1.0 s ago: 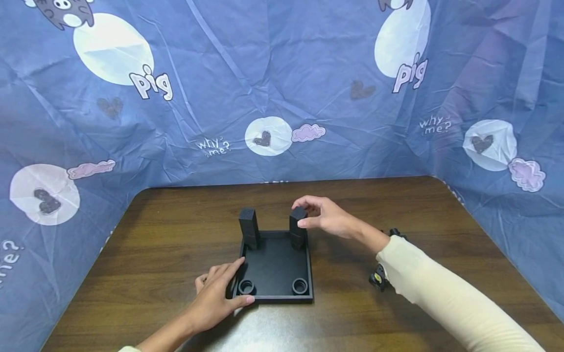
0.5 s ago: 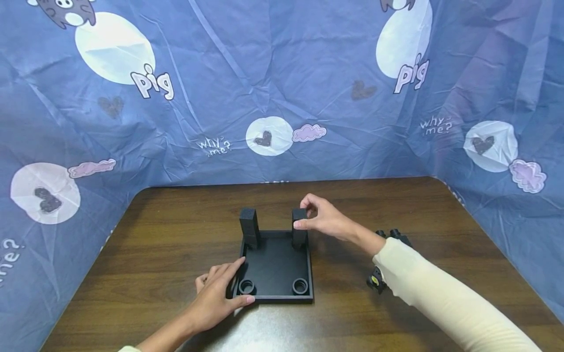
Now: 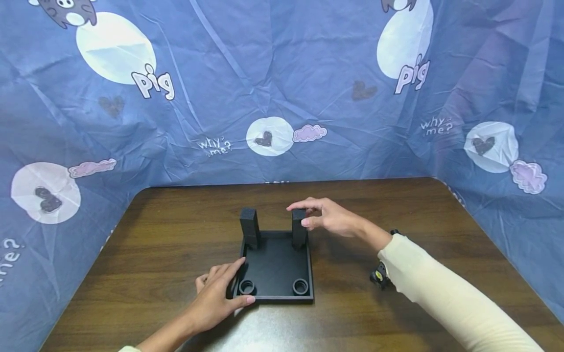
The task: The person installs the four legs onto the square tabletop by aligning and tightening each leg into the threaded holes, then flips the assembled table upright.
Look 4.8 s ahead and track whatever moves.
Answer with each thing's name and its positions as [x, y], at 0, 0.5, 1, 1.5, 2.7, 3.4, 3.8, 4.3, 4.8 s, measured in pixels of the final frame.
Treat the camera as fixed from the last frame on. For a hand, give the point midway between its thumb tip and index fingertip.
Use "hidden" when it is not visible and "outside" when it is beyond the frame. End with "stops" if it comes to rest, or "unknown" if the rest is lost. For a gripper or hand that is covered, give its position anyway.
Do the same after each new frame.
right hand: [291, 214] [293, 215] [292, 215] [308, 212] [354, 241] [373, 252] [385, 258] [385, 263] [383, 268]

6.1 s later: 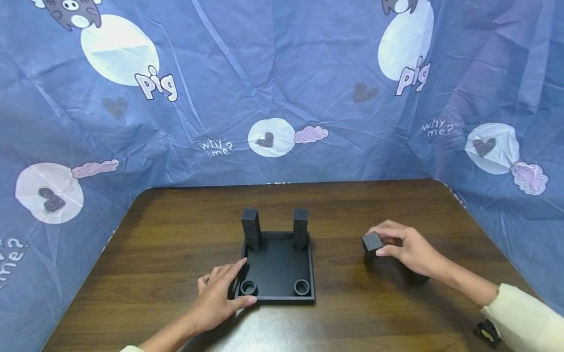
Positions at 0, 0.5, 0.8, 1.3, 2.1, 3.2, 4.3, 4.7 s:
black square table leg: [371, 248] [364, 240] [351, 240] [325, 249] [307, 270] stops
right hand: [363, 239] [359, 228] [346, 228] [322, 237] [304, 253] [302, 261] [299, 263] [295, 257]

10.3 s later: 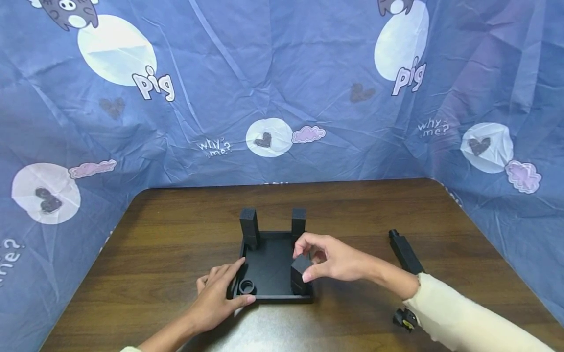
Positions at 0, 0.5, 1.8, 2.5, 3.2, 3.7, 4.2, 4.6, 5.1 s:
right hand: [296, 263] [294, 262] [295, 264] [305, 256] [337, 258] [357, 257] [380, 253] [402, 248] [401, 256]

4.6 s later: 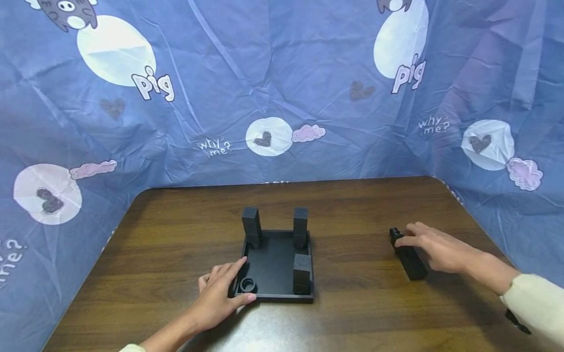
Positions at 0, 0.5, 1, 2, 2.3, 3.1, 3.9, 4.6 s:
black square table leg: [408, 254] [408, 254] [408, 254] [396, 254] [384, 231] [363, 227] [325, 225] [277, 237]
right hand: [402, 246] [402, 254] [403, 258] [388, 246] [375, 228] [360, 223] [323, 221] [277, 233]

